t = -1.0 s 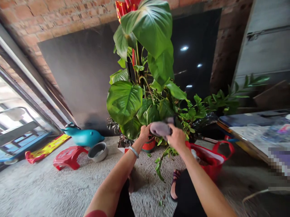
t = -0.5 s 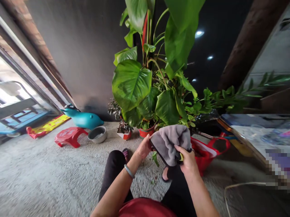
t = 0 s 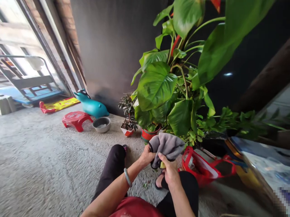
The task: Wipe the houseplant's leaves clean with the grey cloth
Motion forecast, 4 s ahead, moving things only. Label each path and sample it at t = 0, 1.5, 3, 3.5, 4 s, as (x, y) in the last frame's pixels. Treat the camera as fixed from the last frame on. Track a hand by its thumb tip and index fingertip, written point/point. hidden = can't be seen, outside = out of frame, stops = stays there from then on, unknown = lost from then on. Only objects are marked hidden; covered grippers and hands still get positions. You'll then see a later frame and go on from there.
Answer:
grey cloth: (166, 147) (159, 145) (168, 152) (218, 71) (229, 78)
left hand: (164, 154)/(159, 147) (144, 121)/(143, 121) (137, 121)/(132, 117) (147, 104)/(147, 106) (150, 109)/(147, 116)
right hand: (159, 152)/(161, 154) (159, 145)/(163, 142) (167, 155)/(173, 153) (191, 94)/(204, 91) (207, 101)/(218, 92)

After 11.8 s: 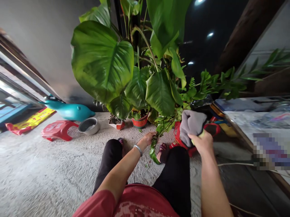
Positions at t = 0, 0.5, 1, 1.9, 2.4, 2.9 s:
grey cloth: (192, 125) (175, 155) (151, 164) (194, 128) (161, 149) (151, 132)
left hand: (158, 132)/(158, 134) (156, 134)/(158, 134) (148, 133)/(147, 133) (154, 114)/(152, 113) (150, 117)/(145, 119) unknown
right hand: (186, 134)/(188, 131) (179, 157)/(179, 151) (157, 170)/(155, 163) (187, 142)/(193, 141) (167, 149)/(169, 146) (161, 138)/(161, 133)

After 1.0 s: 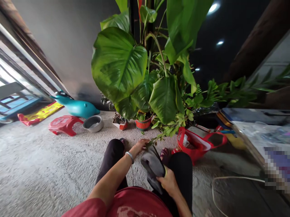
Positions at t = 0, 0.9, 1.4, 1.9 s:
grey cloth: (153, 167) (201, 135) (165, 153) (156, 135)
left hand: (152, 135)/(151, 136) (161, 117)/(158, 116) (155, 119)/(150, 121) unknown
right hand: (159, 175)/(157, 167) (193, 149)/(200, 148) (171, 154)/(174, 150) (166, 142)/(166, 136)

